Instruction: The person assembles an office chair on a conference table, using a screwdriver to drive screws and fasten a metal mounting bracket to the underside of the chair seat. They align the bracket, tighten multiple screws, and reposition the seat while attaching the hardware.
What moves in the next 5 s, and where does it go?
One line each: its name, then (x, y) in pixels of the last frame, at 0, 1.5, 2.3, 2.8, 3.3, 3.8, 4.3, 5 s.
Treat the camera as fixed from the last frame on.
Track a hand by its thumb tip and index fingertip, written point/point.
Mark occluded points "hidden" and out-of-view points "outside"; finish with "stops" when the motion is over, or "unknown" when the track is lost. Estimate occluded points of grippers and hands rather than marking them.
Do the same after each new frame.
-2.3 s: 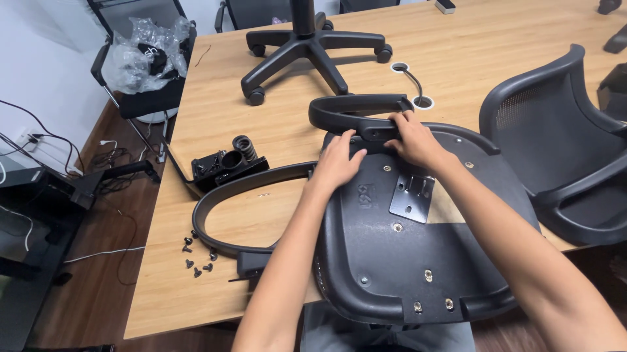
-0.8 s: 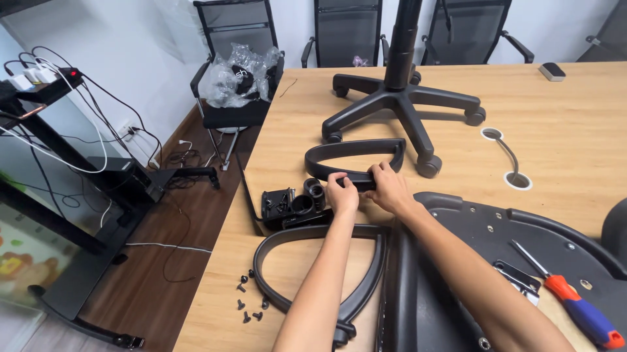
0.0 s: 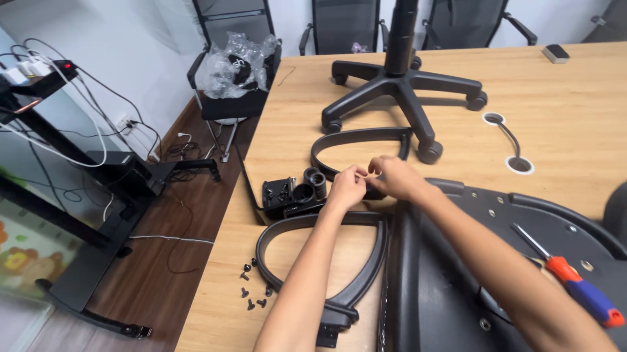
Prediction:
black loop armrest: (321, 266) (321, 266) (321, 266) (321, 266) (321, 266) (322, 268) (316, 252) (393, 192)
black metal mounting bracket: hidden (384, 167) (354, 160) (354, 166) (360, 163) stops
black metal mounting bracket: (327, 336) (327, 336) (327, 336) (327, 336) (327, 336) (326, 308) (324, 277) (461, 198)
left hand: (362, 177)/(365, 173) (376, 165)/(380, 171) (359, 164)/(347, 155) (348, 159)/(347, 157) (330, 205)/(330, 202) (328, 278)/(328, 286) (299, 252)/(332, 271) (479, 257)/(481, 218)
right hand: (368, 180)/(374, 171) (400, 166)/(402, 155) (362, 167)/(362, 159) (361, 172)/(358, 161) (315, 275)/(318, 271) outside (332, 306)/(325, 286) (484, 233)/(488, 220)

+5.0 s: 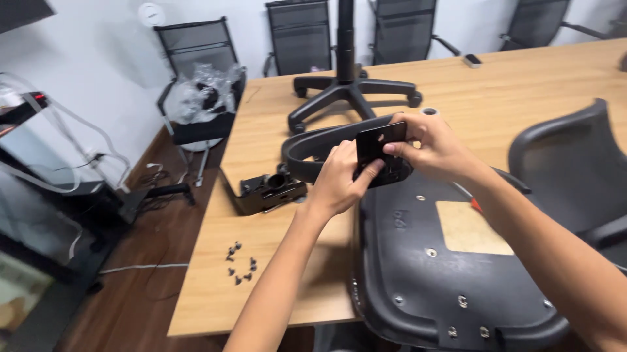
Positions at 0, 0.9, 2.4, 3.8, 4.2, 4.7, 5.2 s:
black loop armrest: (338, 152) (476, 145) (418, 159) (400, 161) (399, 160) stops
black metal mounting bracket: (381, 145) (466, 108) (459, 213) (446, 206) stops
orange and blue screwdriver: (475, 204) (475, 204) hidden (473, 201) (468, 197) (447, 184) (444, 185)
left hand: (382, 164)/(382, 142) (505, 155)/(486, 147) (444, 191)/(430, 172) (428, 173)/(425, 163) stops
right hand: (385, 150)/(386, 142) (508, 122)/(532, 100) (455, 185)/(451, 170) (492, 205)/(495, 192) (486, 195)/(491, 188) (470, 166)/(473, 176) (460, 183)/(470, 187)

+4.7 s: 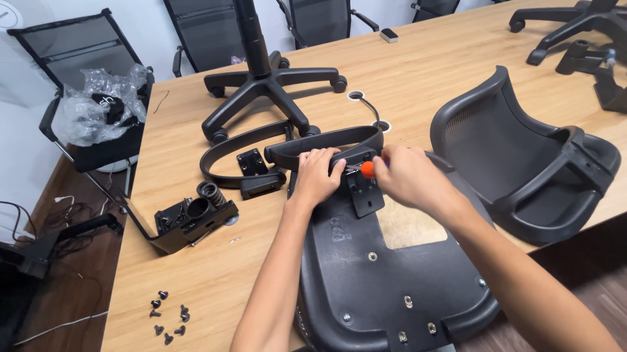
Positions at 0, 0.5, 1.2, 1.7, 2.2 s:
right hand: (375, 156)/(382, 164) (370, 173)/(382, 175) (376, 190)/(376, 163) (366, 174)/(382, 160) (381, 187)/(376, 165)

